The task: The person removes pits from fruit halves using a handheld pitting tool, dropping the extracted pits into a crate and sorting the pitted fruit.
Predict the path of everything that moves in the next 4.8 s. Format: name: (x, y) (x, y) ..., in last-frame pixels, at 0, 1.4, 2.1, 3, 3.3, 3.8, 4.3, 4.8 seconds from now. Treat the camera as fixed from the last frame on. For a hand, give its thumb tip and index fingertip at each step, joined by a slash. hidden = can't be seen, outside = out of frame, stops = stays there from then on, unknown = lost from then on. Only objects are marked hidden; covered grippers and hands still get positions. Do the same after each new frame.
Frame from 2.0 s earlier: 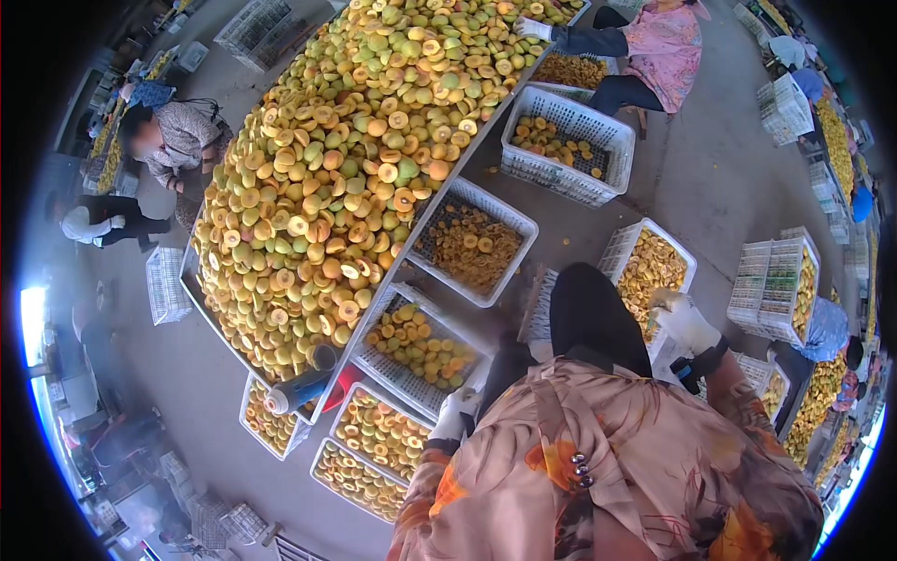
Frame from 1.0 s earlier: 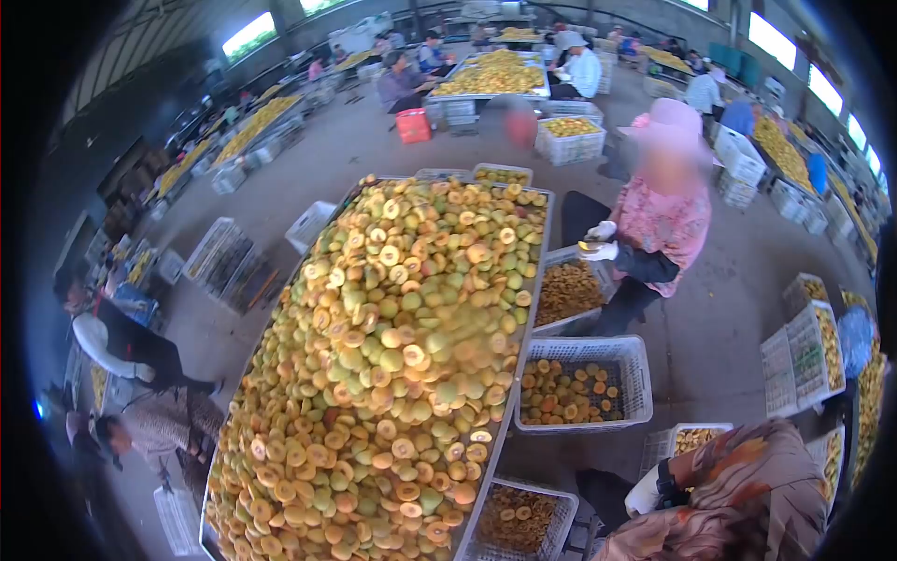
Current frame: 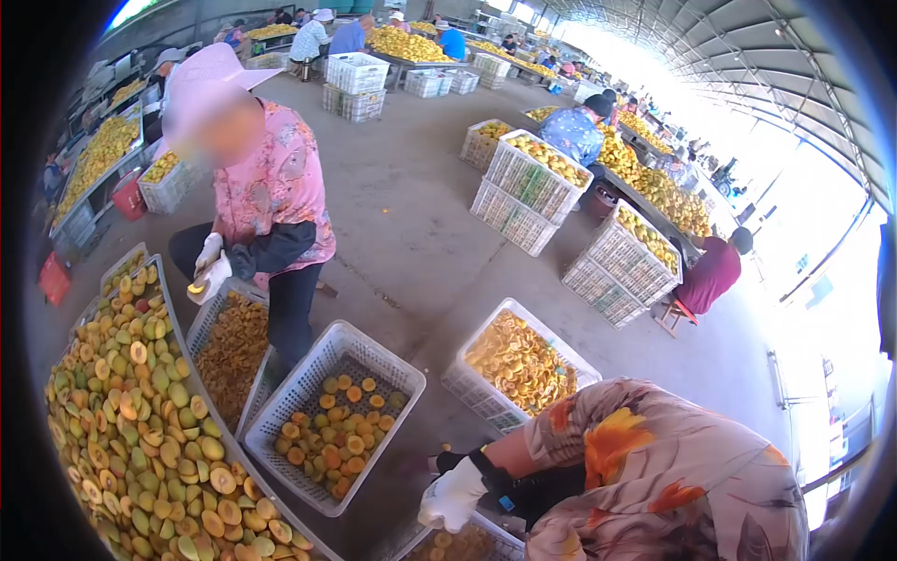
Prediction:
white plastic crate of pits: (462, 544) (462, 544) (463, 554) outside outside stops
left hand: (505, 489)/(506, 496) outside outside outside outside outside outside outside
right hand: (458, 529)/(446, 523) outside (447, 547)/(443, 548) (477, 559)/(470, 560) outside outside outside outside

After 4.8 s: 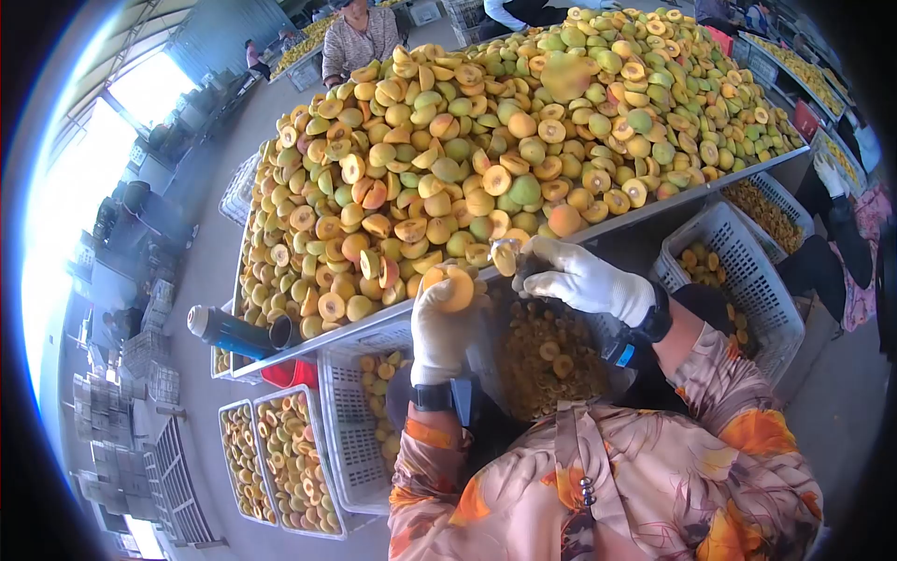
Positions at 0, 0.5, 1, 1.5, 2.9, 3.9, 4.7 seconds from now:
metal pitting tool with dark handle: (516, 259) (541, 346) (515, 379) (509, 380) (512, 379) (539, 365) (566, 326)
yellow peach half: (447, 288) (464, 361) (476, 377) (473, 377) (499, 361) (519, 330) hidden
left hand: (444, 285)/(455, 268) (452, 347)/(464, 331) (445, 362)/(468, 342) (444, 359)/(465, 340) (475, 340)/(491, 321) (495, 306)/(519, 294) (523, 247)/(497, 233)
right hand: (528, 283)/(517, 267) (543, 374)/(550, 354) (511, 400)/(521, 369) (523, 404)/(525, 375) (520, 404)/(511, 379) (556, 409)/(536, 391) (578, 344)/(581, 332)

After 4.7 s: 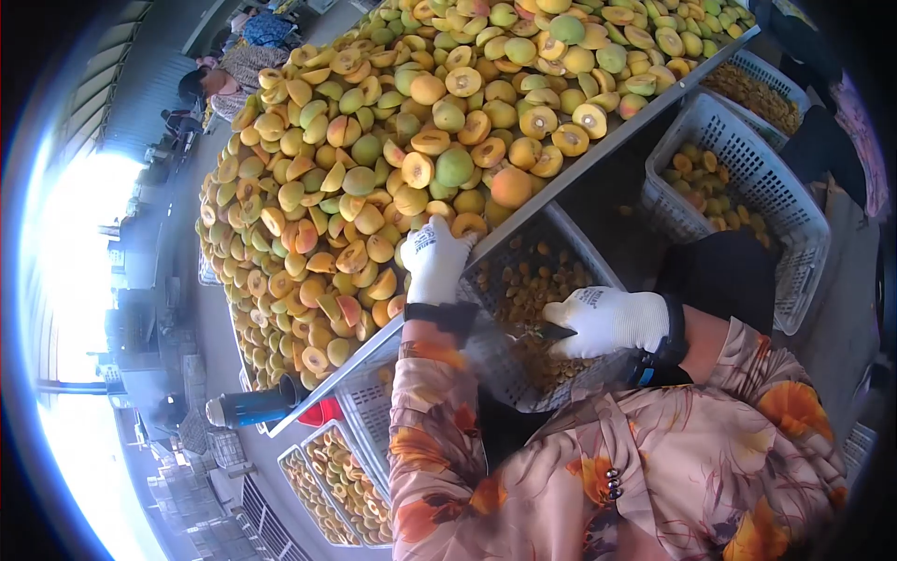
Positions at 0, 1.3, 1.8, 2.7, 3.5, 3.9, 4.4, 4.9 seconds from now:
metal pitting tool with dark handle: (540, 332) (514, 426) (533, 389) (552, 347) (520, 338) (501, 403) (497, 415) (510, 406)
yellow peach half: (469, 226) (472, 421) (495, 374) hidden hidden hidden hidden hidden
orange-skinned peach half: (512, 187) (512, 187) (512, 187) (512, 187) (458, 330) (459, 408) (459, 411) (470, 391)
left hand: (473, 237)/(439, 230) (427, 432)/(467, 392) (451, 355)/(495, 351) (400, 312)/(377, 297) (413, 342)/(444, 286) (411, 415)/(438, 366) (408, 417)/(436, 378) (414, 395)/(451, 354)
right hand: (557, 354)/(562, 329) (520, 447)/(526, 422) (544, 418)/(525, 391) (569, 362)/(563, 356) (535, 370)/(542, 337) (509, 421)/(516, 398) (506, 430)/(504, 410) (515, 433)/(502, 401)

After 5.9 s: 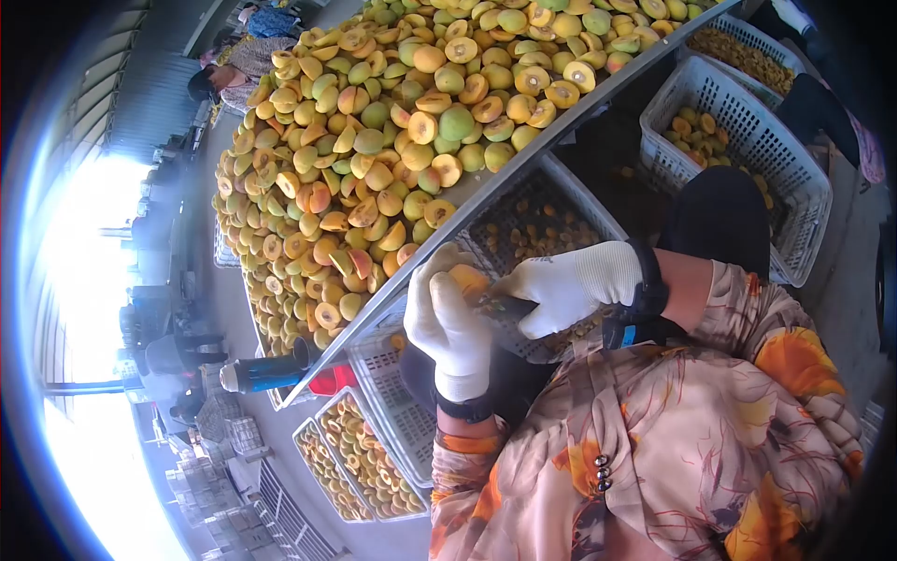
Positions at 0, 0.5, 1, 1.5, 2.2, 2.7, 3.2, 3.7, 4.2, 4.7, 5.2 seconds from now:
metal pitting tool with dark handle: (505, 306) (518, 255) (541, 228) (572, 207) (549, 265) (545, 317) (551, 297) (542, 298) (559, 236) (593, 194) (589, 197)
orange-skinned peach half: (468, 282) (368, 356) hidden hidden hidden hidden hidden hidden hidden hidden hidden
small yellow peach half: hidden hidden hidden hidden (513, 254) (512, 295) (523, 276) (511, 270) (383, 360) hidden hidden
left hand: (434, 278)/(449, 252) (349, 341)/(349, 336) (382, 325)/(373, 318) (570, 274)/(564, 264) (491, 241)/(516, 229) (483, 284)/(498, 267) (496, 258)/(511, 253) (480, 254)/(497, 245) (363, 341)/(351, 342) (592, 277)/(585, 269) (571, 243)/(567, 245)
right hand: (513, 332)/(508, 324) (539, 281)/(538, 257) (562, 244)/(567, 227) (584, 220)/(594, 209) (560, 281)/(562, 262) (547, 336)/(546, 320) (564, 330)/(567, 322) (554, 336)/(549, 330) (573, 261)/(578, 249) (600, 212)/(601, 202) (595, 218)/(604, 210)

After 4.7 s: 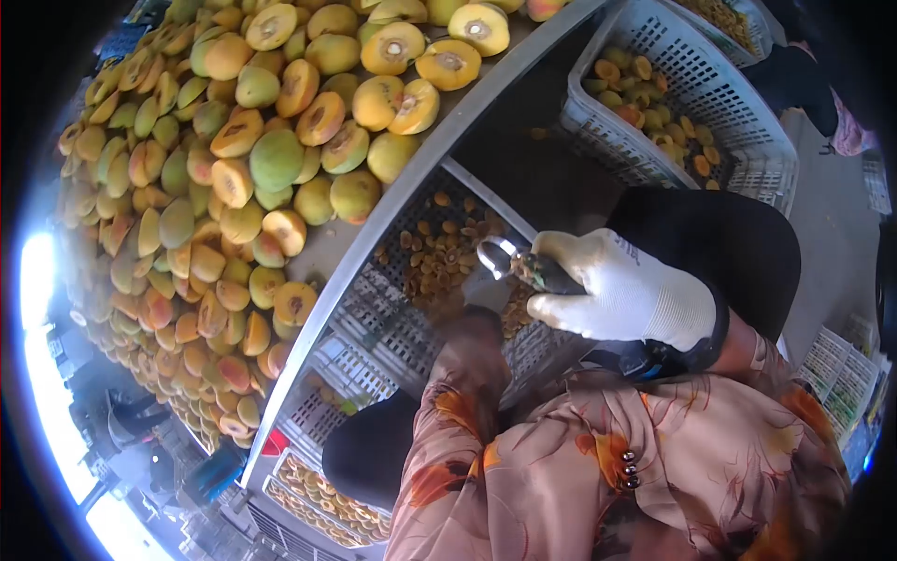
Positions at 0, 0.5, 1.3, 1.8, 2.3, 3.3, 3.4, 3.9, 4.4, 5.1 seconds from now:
metal pitting tool with dark handle: (526, 265) (513, 251) (464, 503) (475, 504) (469, 508) (455, 487) (483, 392) (471, 348) (488, 323) (405, 517)
yellow peach half: hidden hidden (413, 523) (425, 539) (393, 538) (335, 531) (316, 530) hidden hidden hidden
yellow-green peach half: (294, 303) (294, 303) (294, 303) (294, 303) (294, 303) (294, 303) (294, 303) (294, 303) (272, 331) (357, 548)
left hand: (510, 275)/(500, 264) (483, 268)/(477, 262) (379, 552)/(371, 491) (373, 554)/(395, 511) (381, 560)/(380, 525) (286, 553)/(297, 490) (278, 540)/(285, 502) (273, 354)/(250, 348) (260, 330)/(259, 320) outside/(321, 525)
right hand: (542, 304)/(540, 275) (528, 291)/(540, 266) (476, 513)/(473, 502) (491, 529)/(454, 493) (488, 529)/(450, 493) (497, 520)/(498, 491) (522, 416)/(515, 374) (505, 355)/(500, 330) (496, 341)/(499, 313) (429, 519)/(405, 519)

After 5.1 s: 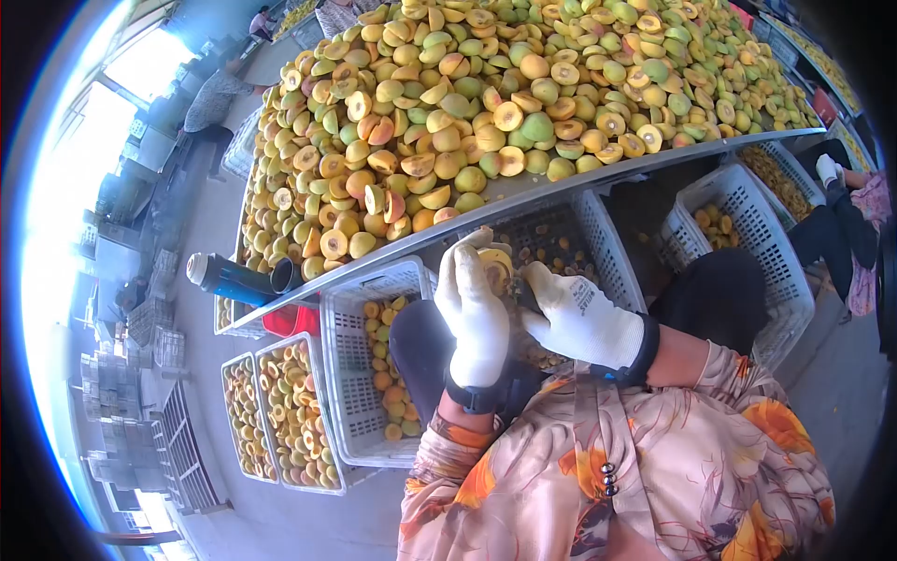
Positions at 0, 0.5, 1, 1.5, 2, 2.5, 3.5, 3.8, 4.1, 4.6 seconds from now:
metal pitting tool with dark handle: (521, 292) (529, 300) (550, 283) (571, 267) (578, 271) (574, 270) (548, 263) (530, 254) (529, 257) (532, 265)
yellow-green peach half: (493, 266) (503, 269) (531, 247) (552, 244) (560, 240) (580, 241) (537, 224) (511, 230) stops
left hand: (461, 250)/(484, 237) (470, 245)/(497, 242) (516, 216)/(522, 216) (555, 222)/(538, 208) (555, 226)/(551, 202) (565, 217)/(582, 208) (512, 200)/(538, 206) (482, 202)/(514, 205) stops
right hand: (526, 315)/(528, 285) (530, 327)/(529, 295) (557, 281)/(559, 267) (569, 295)/(563, 277) (582, 296)/(574, 275) (584, 277)/(574, 274) (547, 265)/(544, 271) (538, 271)/(542, 260) (537, 267)/(547, 255) (528, 273)/(529, 277)

